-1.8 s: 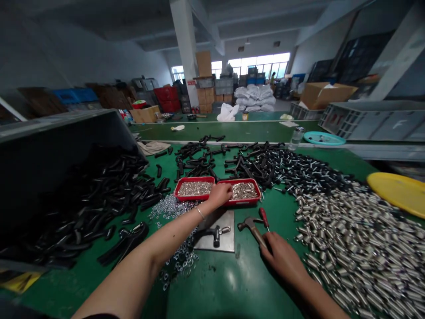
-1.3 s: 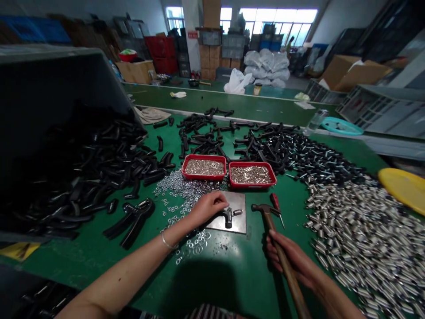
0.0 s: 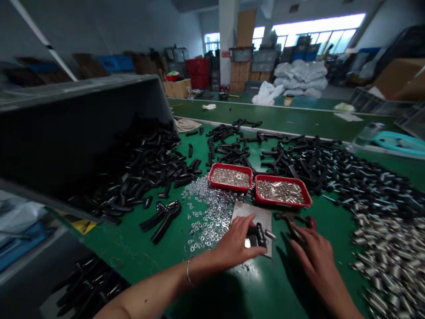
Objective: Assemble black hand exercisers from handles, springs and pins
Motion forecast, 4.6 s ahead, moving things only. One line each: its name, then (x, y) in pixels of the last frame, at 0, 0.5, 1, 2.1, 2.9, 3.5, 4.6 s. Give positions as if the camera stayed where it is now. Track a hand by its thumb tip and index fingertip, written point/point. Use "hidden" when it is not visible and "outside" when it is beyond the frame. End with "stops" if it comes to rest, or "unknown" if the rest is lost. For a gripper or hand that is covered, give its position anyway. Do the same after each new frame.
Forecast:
claw hammer with wooden handle: (297, 237) (311, 253) stops
black exerciser handle with spring: (258, 233) (252, 240) (272, 227) (258, 244) (253, 256) (251, 231) (251, 231)
curved black plastic handle: hidden hidden hidden (237, 235) (249, 238) (243, 217) (251, 215)
left hand: (264, 251)/(255, 214) (202, 174)/(206, 168) (208, 158)/(210, 160) (250, 218)/(248, 220) (253, 241)/(250, 236) (262, 190)/(260, 190) (254, 216)/(250, 218)
right hand: (289, 242)/(289, 227) (267, 243)/(266, 239) (275, 224)/(271, 217) (257, 220)/(256, 223) (252, 236)/(248, 235) (275, 190)/(277, 191) (269, 215)/(268, 218)

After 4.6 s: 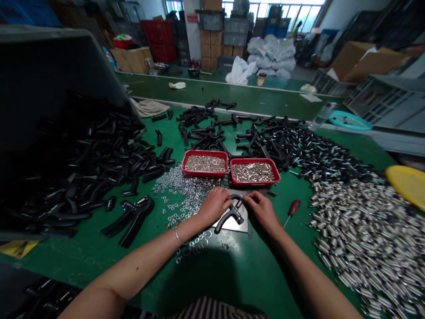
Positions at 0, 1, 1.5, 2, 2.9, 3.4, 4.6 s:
claw hammer with wooden handle: (272, 237) (273, 211) (275, 247) stops
red-handled screwdriver: (292, 211) (292, 211) (292, 211) (271, 203) (238, 191) (243, 181) (306, 222)
curved black plastic handle: (229, 200) (232, 200) (223, 208) (223, 208) (219, 208) (218, 208) (217, 216)
left hand: (232, 201)/(229, 203) (233, 221)/(236, 206) (227, 208)/(226, 188) (223, 214)/(225, 197) (226, 216)/(221, 201) (225, 216)/(222, 200) (195, 159)/(198, 160)
right hand: (246, 197)/(246, 200) (270, 216)/(270, 210) (276, 214)/(276, 219) unknown

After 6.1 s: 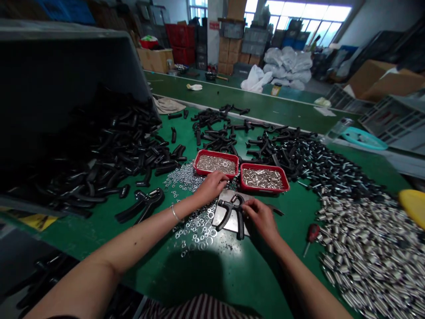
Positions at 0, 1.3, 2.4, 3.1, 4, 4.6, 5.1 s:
claw hammer with wooden handle: (274, 211) (268, 230) (272, 226) (279, 201) (267, 228) (276, 242) (287, 254)
black exerciser handle with spring: (240, 220) (239, 220) (242, 218) (240, 219) (227, 226) (185, 216) (149, 207)
curved black plastic handle: (224, 216) (224, 216) (227, 216) (224, 218) (219, 208) hidden hidden
left hand: (226, 182)/(228, 182) (216, 164)/(217, 162) (238, 194)/(236, 196) (234, 208)/(235, 204) (220, 217)/(217, 215) (158, 186)/(161, 182) (185, 184)/(186, 187)
right hand: (242, 205)/(244, 208) (269, 239)/(268, 242) (267, 228)/(261, 233) (272, 206)/(269, 211) (268, 234)/(268, 241) (277, 250)/(273, 236) (332, 215)/(329, 216)

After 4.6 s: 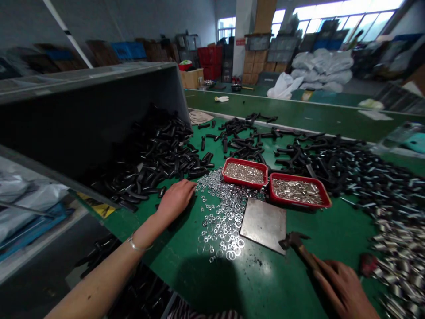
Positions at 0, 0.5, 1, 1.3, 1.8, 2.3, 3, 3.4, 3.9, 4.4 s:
claw hammer with wooden handle: (313, 264) (330, 281) stops
black exerciser handle with spring: (212, 221) (181, 209) stops
steel coil spring: hidden hidden hidden (332, 215) (315, 225) (296, 228) (312, 233) (316, 234) (321, 229) (307, 235)
steel coil spring: hidden hidden hidden hidden hidden (296, 235) (303, 236) (302, 238) (313, 234) (296, 219)
left hand: (191, 190)/(193, 187) (212, 190)/(213, 193) (223, 195)/(226, 192) (219, 197)/(221, 197) (235, 200)/(236, 198) (295, 233)/(291, 228) (312, 230)/(307, 227) (320, 229)/(313, 226) (319, 222)/(315, 221) (309, 232)/(303, 229)
right hand: (314, 273)/(308, 256) (390, 243)/(385, 243) (337, 217)/(343, 216) (334, 215)/(334, 211) (319, 226)/(308, 217) (308, 232)/(294, 216) (322, 244)/(313, 234) (315, 242)/(314, 223) (340, 238)/(330, 231) (318, 228)/(317, 235)

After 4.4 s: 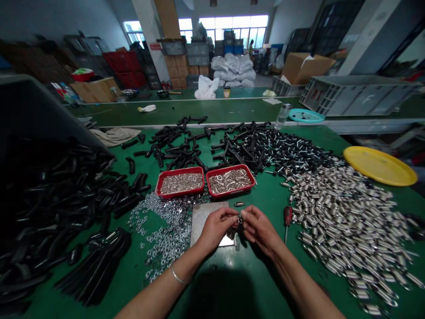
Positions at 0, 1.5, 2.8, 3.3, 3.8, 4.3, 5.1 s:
black plastic handle with socket: hidden hidden (160, 239) (168, 220) (201, 224) (198, 230) (205, 224)
steel coil spring: (240, 221) (212, 230) hidden (147, 212) (187, 210) (185, 210) (193, 204)
adjusting screw with black knob: hidden hidden hidden hidden hidden (258, 177) (271, 169)
left hand: (240, 218)/(239, 215) (154, 216)/(161, 196) (154, 222)/(159, 222) (163, 209)/(170, 210) (195, 211)/(195, 215) (196, 211)/(199, 213) (203, 203)/(206, 207)
right hand: (244, 212)/(247, 216) (216, 220)/(225, 218) (188, 217)/(189, 220) (187, 212)/(187, 214) (202, 221)/(205, 217) (205, 227)/(197, 218) (278, 173)/(274, 171)

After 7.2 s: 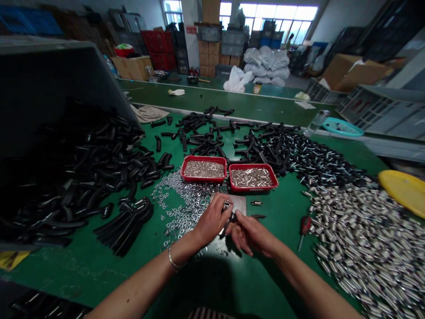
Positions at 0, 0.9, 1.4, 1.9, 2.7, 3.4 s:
claw hammer with wooden handle: (259, 220) hidden hidden (287, 246) (276, 229) (265, 215)
black plastic handle with socket: (229, 218) hidden hidden (228, 205) (232, 211) (230, 211)
steel coil spring: (226, 206) hidden hidden (242, 204) (242, 205) (240, 208)

